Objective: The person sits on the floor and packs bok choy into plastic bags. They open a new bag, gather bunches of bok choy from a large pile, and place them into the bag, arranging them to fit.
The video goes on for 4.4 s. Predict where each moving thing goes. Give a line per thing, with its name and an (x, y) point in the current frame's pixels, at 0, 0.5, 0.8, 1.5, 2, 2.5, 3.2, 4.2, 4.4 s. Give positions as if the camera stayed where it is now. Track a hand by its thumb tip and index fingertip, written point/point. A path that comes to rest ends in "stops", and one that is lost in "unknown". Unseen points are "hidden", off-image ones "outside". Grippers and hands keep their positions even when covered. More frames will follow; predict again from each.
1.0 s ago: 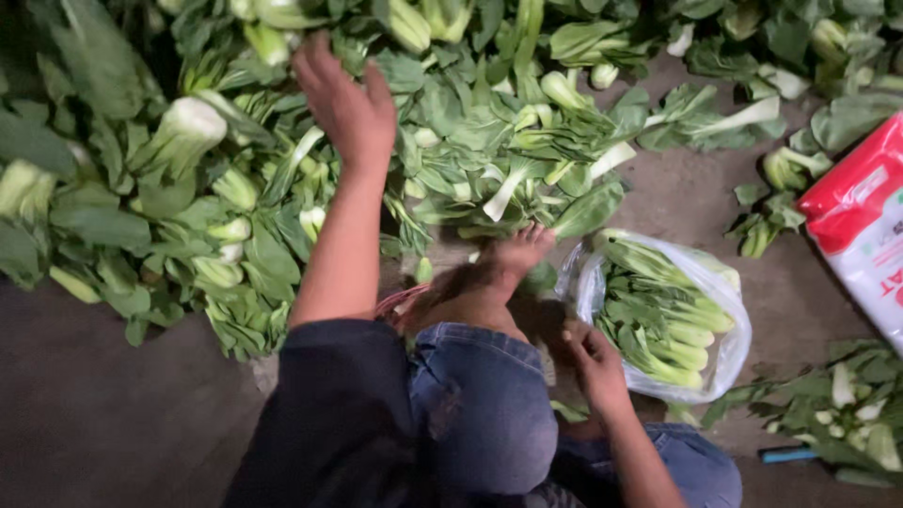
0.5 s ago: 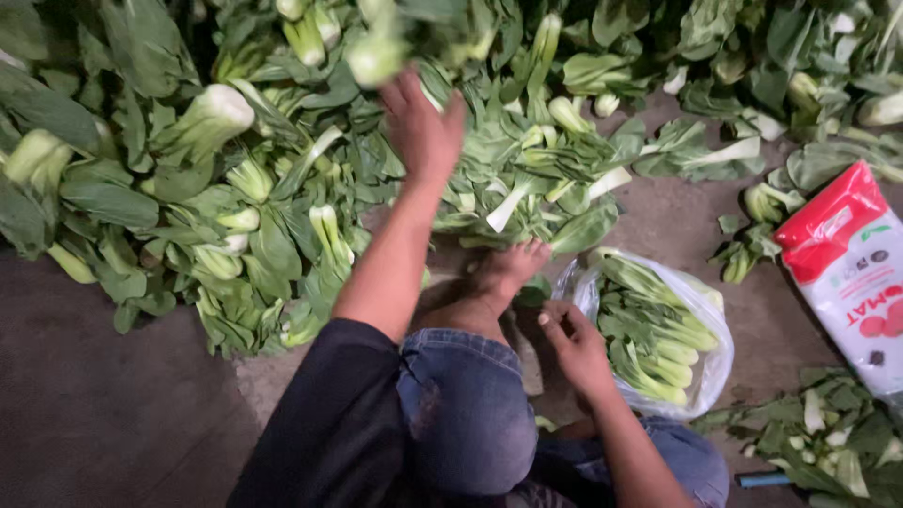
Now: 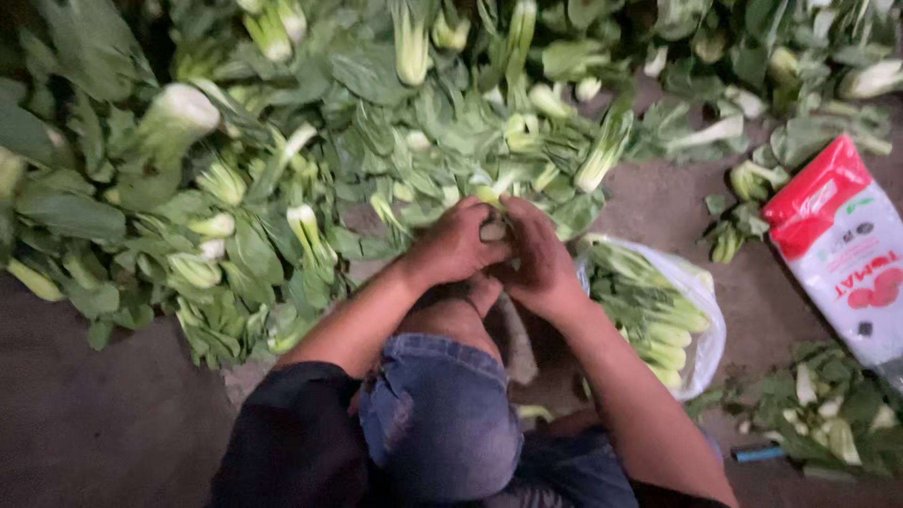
slender bok choy: (490, 212) (613, 317) (581, 311) (571, 262) (709, 370) (643, 234) (603, 247) (532, 225) (537, 228)
plump bok choy: hidden (577, 250) (570, 251) (613, 254) (749, 374) (696, 220) (644, 243) (572, 210) (574, 216)
small bok choy: (604, 148) (604, 148) (604, 148) (604, 148) (604, 148) (642, 182) (618, 201) (526, 190) (530, 194)
long pale green bok choy: (411, 42) (411, 42) (411, 42) (411, 42) (411, 42) (411, 42) (410, 114) (499, 206) (502, 208)
left hand: (507, 243)/(495, 219) (519, 234)/(524, 233) (541, 231)/(569, 226) (590, 268)/(581, 244) (602, 236)/(606, 205) (652, 190)/(669, 143) (409, 158)/(395, 112) (522, 238)/(537, 157) (536, 245)/(549, 166)
right hand: (498, 270)/(511, 204) (646, 304)/(631, 265) (614, 296)/(605, 258) (588, 283)/(633, 246) (697, 367)/(745, 352) (634, 256)/(698, 194) (588, 259)/(661, 198) (529, 252)/(579, 163) (519, 266)/(604, 173)

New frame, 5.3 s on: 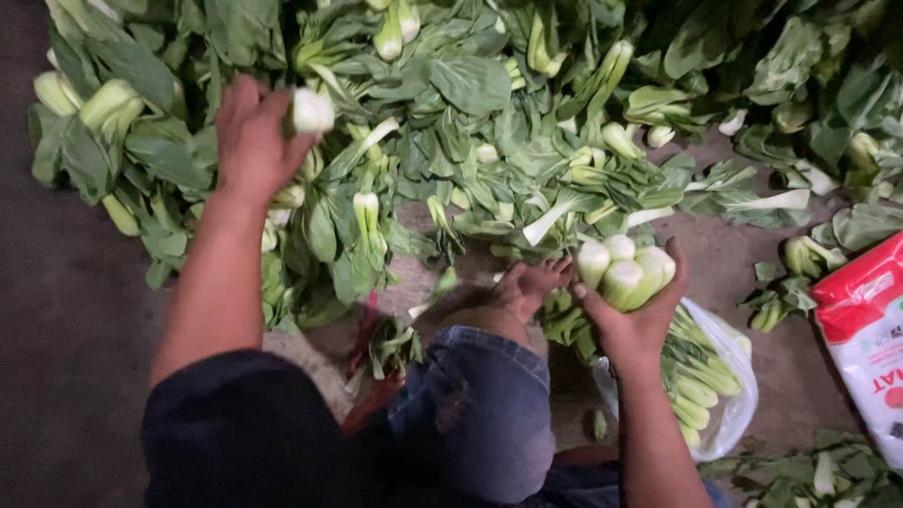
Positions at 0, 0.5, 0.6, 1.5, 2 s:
slender bok choy: (619, 282) (616, 232) (622, 233) (636, 243) (593, 270)
plump bok choy: (650, 274) (665, 234) (670, 236) (668, 236) (625, 261)
small bok choy: (619, 250) (630, 197) (637, 200) (641, 205) (600, 235)
long pale green bok choy: (591, 262) (603, 192) (614, 192) (610, 195) (572, 232)
large white-based bok choy: (303, 116) (562, 213) (577, 213) (592, 224) (553, 262)
thin small bok choy: (368, 223) (368, 223) (368, 223) (368, 223) (390, 223)
left hand: (319, 144)/(292, 94) (569, 250)/(585, 177) (587, 251)/(599, 171) (578, 251)/(574, 174) (401, 233)/(381, 205)
right hand: (581, 291)/(675, 246) (580, 237)/(706, 212) (588, 239)/(719, 214) (584, 268)/(696, 217) (550, 296)/(642, 227)

